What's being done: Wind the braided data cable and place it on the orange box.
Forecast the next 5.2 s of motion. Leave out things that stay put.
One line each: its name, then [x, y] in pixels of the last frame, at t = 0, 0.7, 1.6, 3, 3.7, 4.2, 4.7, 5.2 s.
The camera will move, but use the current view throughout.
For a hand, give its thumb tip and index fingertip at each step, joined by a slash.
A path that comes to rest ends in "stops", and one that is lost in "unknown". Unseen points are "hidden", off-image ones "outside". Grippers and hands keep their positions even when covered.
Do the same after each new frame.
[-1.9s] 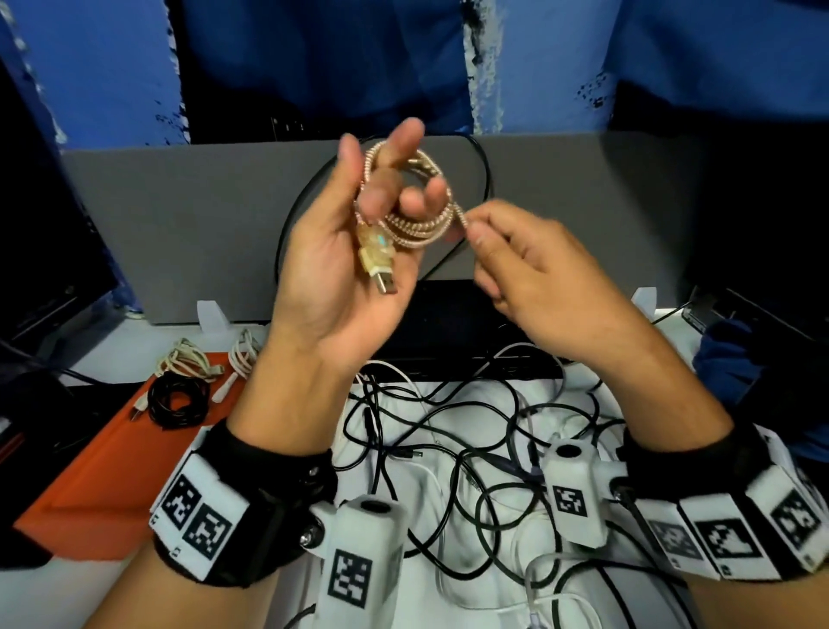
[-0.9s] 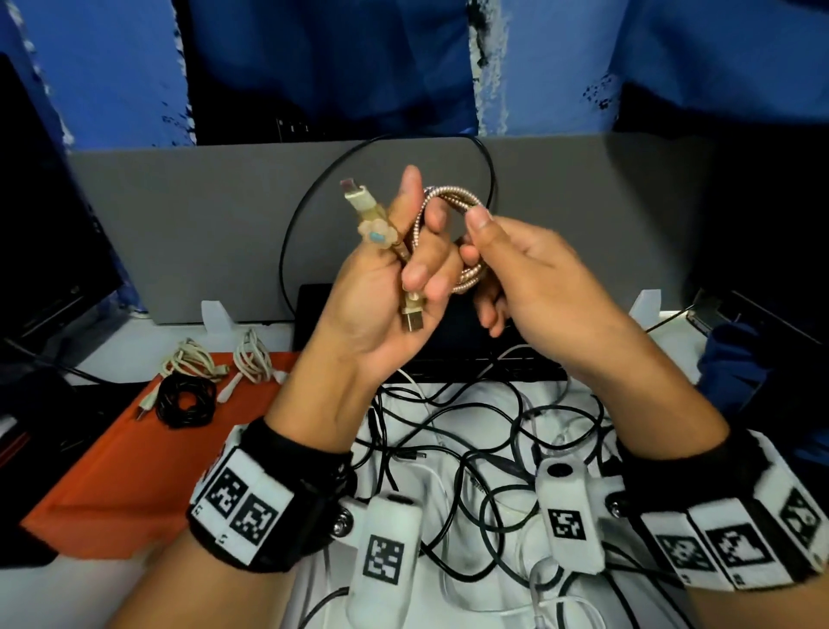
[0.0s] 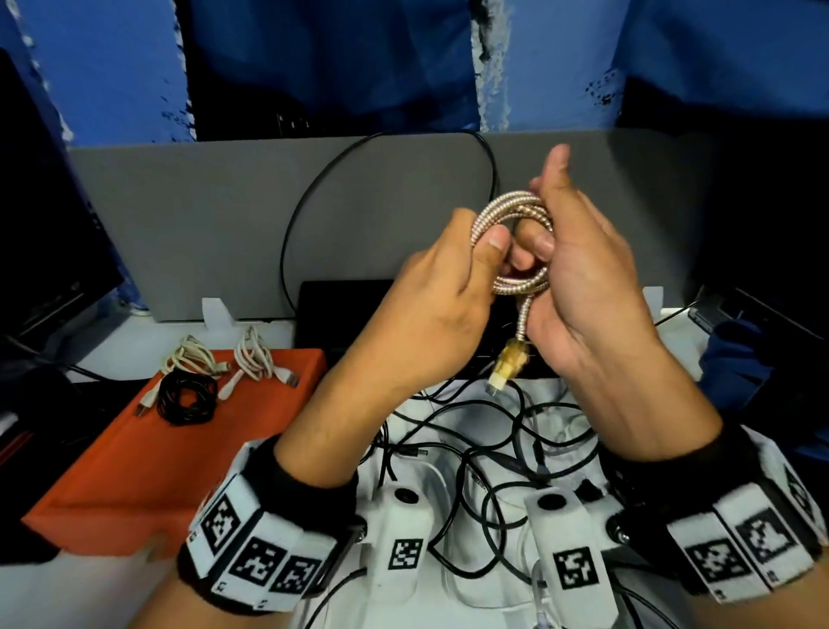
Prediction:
braided data cable: [513, 243] [474, 214] [467, 228] [475, 224] [475, 221] [415, 193] [458, 213] [451, 198]
left hand: [500, 230]/[497, 262] [453, 217]/[462, 257] [444, 217]/[426, 224] [438, 206]/[444, 253] [445, 211]/[451, 235] [382, 159]/[399, 207] [476, 259]/[439, 157] [441, 202]/[392, 148]
right hand: [556, 155]/[523, 184] [500, 189]/[485, 240] [484, 209]/[492, 258] [518, 205]/[506, 211] [445, 229]/[433, 238] [469, 271]/[435, 238] [493, 206]/[482, 262] [478, 204]/[440, 216]

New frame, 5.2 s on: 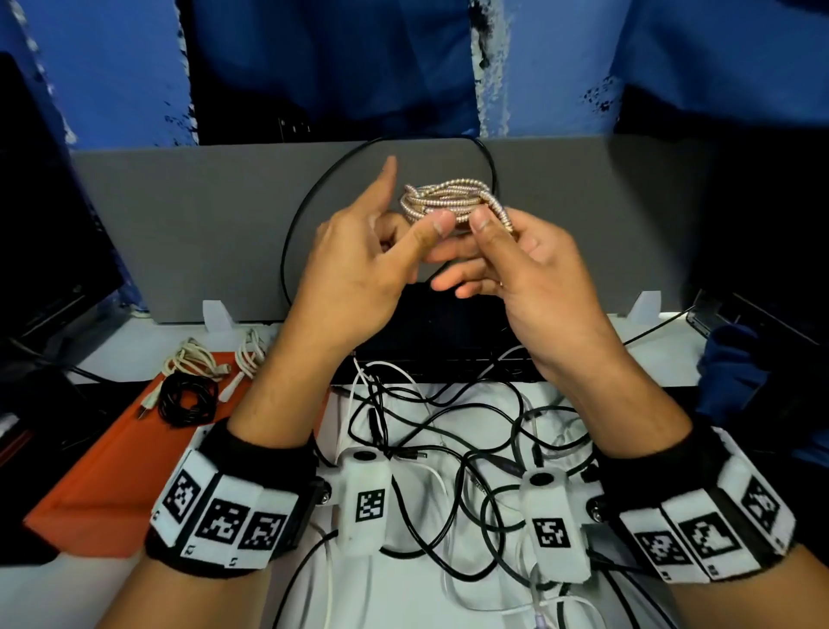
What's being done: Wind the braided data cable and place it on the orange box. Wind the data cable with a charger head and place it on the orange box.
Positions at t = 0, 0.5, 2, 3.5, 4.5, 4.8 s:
braided data cable: [452, 204] [439, 212] [94, 412] hidden hidden hidden
white cable with charger head: [551, 597] [551, 597] [551, 597] [534, 614] [545, 473] [531, 440]
tangled black cable: [482, 473] [482, 473] [497, 478] [474, 434] [531, 456] [532, 448]
left hand: [442, 208]/[394, 154] [431, 215]/[427, 209] [86, 416]/[120, 395] [439, 312]/[429, 278] [526, 299]/[501, 321] [472, 236]/[462, 252]
right hand: [479, 210]/[441, 221] [473, 230]/[443, 232] [475, 474]/[458, 435] [433, 277]/[436, 284] [512, 259]/[508, 256] [520, 226]/[545, 247]

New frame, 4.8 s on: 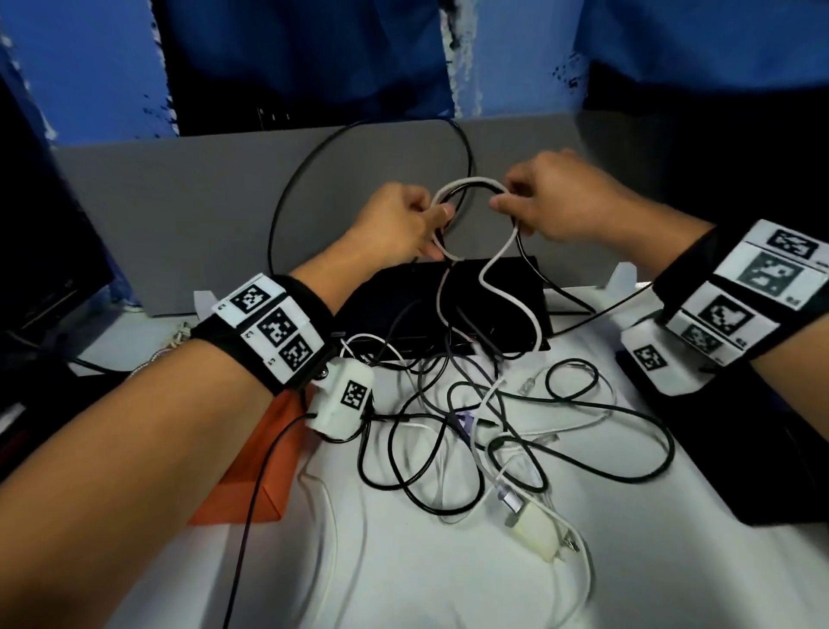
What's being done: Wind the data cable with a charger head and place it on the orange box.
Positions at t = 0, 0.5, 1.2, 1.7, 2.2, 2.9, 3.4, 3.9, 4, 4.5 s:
white cable with charger head: [499, 389] [505, 373] [443, 317] [438, 299] [417, 257] [384, 216] [374, 216] [410, 236] [421, 239] [417, 235]
tangled black cable: [505, 402] [512, 400] [468, 391] stops
left hand: [448, 213]/[439, 229] [520, 262]/[520, 310] [468, 196]/[457, 230] [447, 200]/[460, 237] [415, 183]/[432, 217] [334, 151]/[351, 171] [338, 155]/[370, 148] [429, 190]/[460, 219] [435, 191]/[466, 213] [429, 183]/[451, 217]
right hand: [491, 200]/[515, 219] [491, 189]/[509, 182] [558, 54]/[562, 82] [479, 182]/[459, 166] [466, 179]/[454, 194] [457, 219]/[470, 244] [446, 267]/[441, 277] [459, 185]/[442, 201] [461, 176]/[453, 215] [471, 146]/[457, 179]

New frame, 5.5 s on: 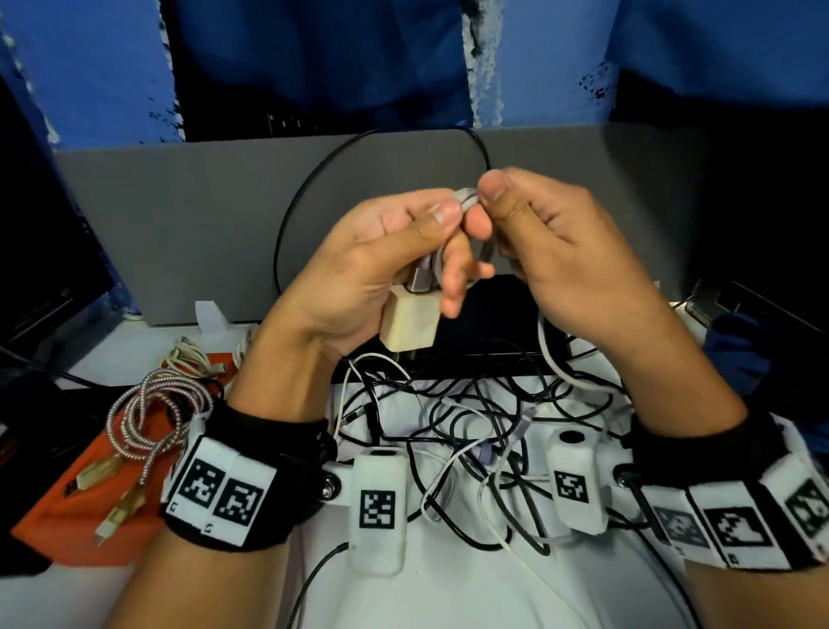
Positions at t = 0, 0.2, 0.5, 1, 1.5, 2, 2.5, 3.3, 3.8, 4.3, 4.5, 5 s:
white cable with charger head: [434, 266] [451, 272] [450, 247] [417, 249] [440, 258] [419, 230] [413, 223] [436, 243] [446, 265] [385, 213] [397, 184] [409, 240]
left hand: [456, 213]/[491, 241] [461, 207]/[497, 265] [438, 170]/[523, 185] [421, 203]/[447, 218] [436, 198]/[480, 240] [394, 161]/[465, 166] [422, 202]/[433, 223] [427, 174]/[467, 207] [457, 184]/[517, 250] [361, 128]/[408, 130] [416, 172]/[436, 175] [435, 194]/[466, 213]
right hand: [476, 178]/[474, 237] [475, 175]/[474, 244] [500, 161]/[477, 195] [431, 263]/[433, 286] [469, 178]/[460, 234] [474, 184]/[467, 235] [432, 285]/[435, 315] [485, 177]/[472, 237] [484, 187]/[458, 240] [439, 277]/[438, 305] [437, 254]/[434, 293] [461, 189]/[490, 235]

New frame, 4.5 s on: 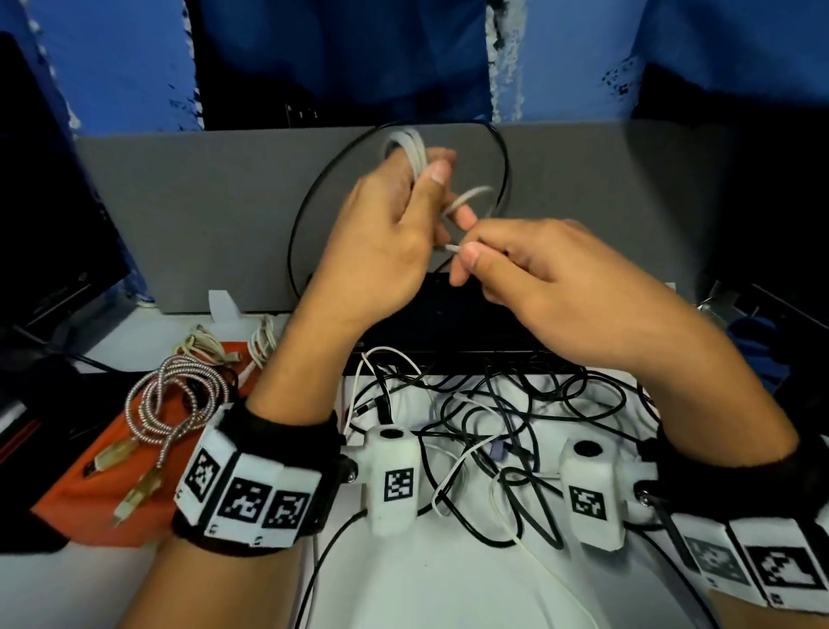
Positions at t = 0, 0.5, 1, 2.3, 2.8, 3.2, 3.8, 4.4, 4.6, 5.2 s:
white cable with charger head: [421, 175] [432, 233] [477, 231] [478, 244] [512, 275] [498, 233] [472, 245] [480, 226] [504, 217] [471, 217]
left hand: [440, 163]/[459, 167] [460, 186]/[490, 207] [472, 149]/[533, 155] [479, 174]/[498, 190] [498, 229]/[508, 255] [482, 202]/[511, 175] [458, 171]/[457, 154] [454, 152]/[484, 172] [484, 279]/[490, 258] [440, 187]/[432, 180]
right hand: [460, 247]/[454, 287] [489, 181]/[515, 229] [502, 151]/[495, 147] [514, 166]/[527, 230] [509, 202]/[533, 257] [518, 151]/[505, 206] [507, 167]/[505, 127] [521, 160]/[510, 217] [547, 150]/[536, 211] [502, 190]/[501, 238]

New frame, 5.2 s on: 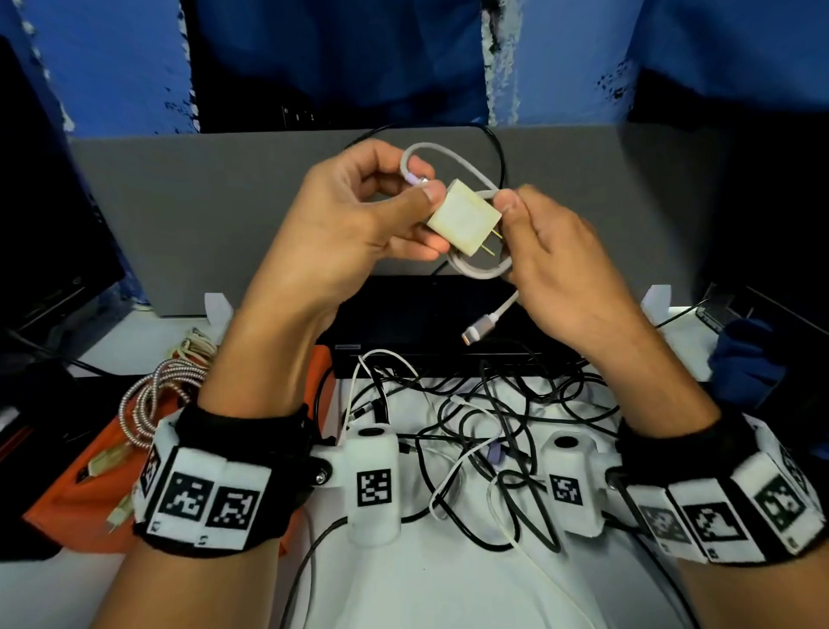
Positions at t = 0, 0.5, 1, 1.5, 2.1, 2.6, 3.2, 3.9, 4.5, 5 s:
white cable with charger head: [468, 220] [478, 233] [491, 232] [452, 215] [467, 203] [461, 207] [441, 187] [409, 226] [349, 319] [294, 427]
left hand: [437, 191]/[428, 183] [473, 221]/[443, 211] [485, 205]/[501, 247] [440, 188]/[441, 230] [444, 175]/[457, 218] [445, 181]/[448, 218] [425, 177]/[439, 183] [362, 142]/[407, 161] [335, 319]/[350, 286] [281, 421]/[292, 404]
right hand: [499, 193]/[498, 242] [502, 183]/[470, 230] [514, 175]/[501, 226] [512, 221]/[497, 229] [525, 167]/[487, 182] [455, 258]/[447, 232] [502, 199]/[484, 230] [448, 231]/[429, 258] [378, 292]/[362, 327] [297, 403]/[288, 431]

